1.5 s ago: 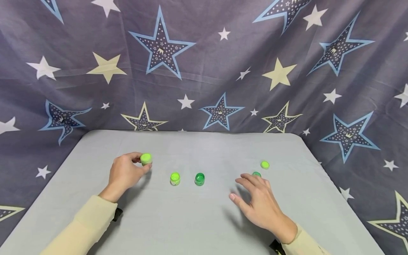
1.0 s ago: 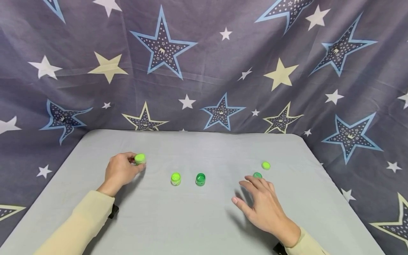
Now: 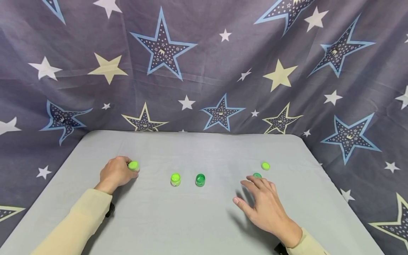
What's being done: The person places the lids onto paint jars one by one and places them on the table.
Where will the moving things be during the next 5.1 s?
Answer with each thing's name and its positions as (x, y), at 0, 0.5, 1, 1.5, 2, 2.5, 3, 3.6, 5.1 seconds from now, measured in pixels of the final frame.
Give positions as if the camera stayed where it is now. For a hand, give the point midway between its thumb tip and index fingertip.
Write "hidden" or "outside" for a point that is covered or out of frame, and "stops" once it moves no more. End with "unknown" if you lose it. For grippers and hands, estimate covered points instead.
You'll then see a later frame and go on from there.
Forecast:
small lime green paint jar: (175, 180) (175, 180) (175, 180) (175, 180) (175, 180) (175, 180) (175, 180) (175, 180) (179, 189)
left hand: (131, 168) (134, 160) (148, 165) (160, 176) (168, 180) (170, 180) (172, 181) (171, 182) (176, 192)
right hand: (232, 190) (231, 189) (231, 188) (231, 188) (231, 187) (231, 187) (231, 186) (234, 183) (249, 167)

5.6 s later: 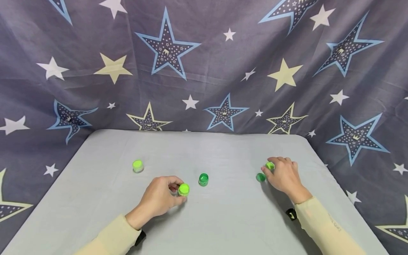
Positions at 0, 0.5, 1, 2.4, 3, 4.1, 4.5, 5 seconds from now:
small lime green paint jar: (184, 190) (185, 192) (186, 191) (190, 191) (192, 192) (197, 193) (199, 193) (201, 194)
lime green jar lid: (270, 166) (270, 166) (269, 165) (268, 164) (265, 166) (253, 171) (250, 172) (245, 176)
left hand: (181, 193) (183, 194) (183, 195) (188, 195) (190, 195) (194, 196) (196, 196) (198, 196)
right hand: (260, 162) (262, 162) (261, 163) (260, 164) (256, 165) (244, 171) (240, 172) (236, 176)

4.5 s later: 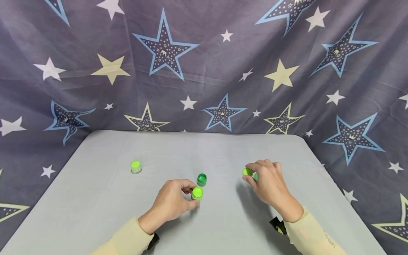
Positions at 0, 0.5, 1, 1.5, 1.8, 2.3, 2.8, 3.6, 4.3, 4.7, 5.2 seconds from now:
small lime green paint jar: (197, 193) (199, 194) (202, 196) (204, 195) (206, 196) (207, 197) (208, 199) stops
lime green jar lid: (247, 172) (243, 175) (237, 180) (231, 184) (227, 187) (221, 190) (215, 193) (212, 195) stops
left hand: (194, 196) (197, 197) (199, 198) (201, 198) (202, 199) (204, 200) stops
right hand: (238, 172) (234, 176) (228, 180) (222, 184) (218, 187) (212, 190) (206, 193) (203, 196) (202, 196) (205, 195) (205, 198)

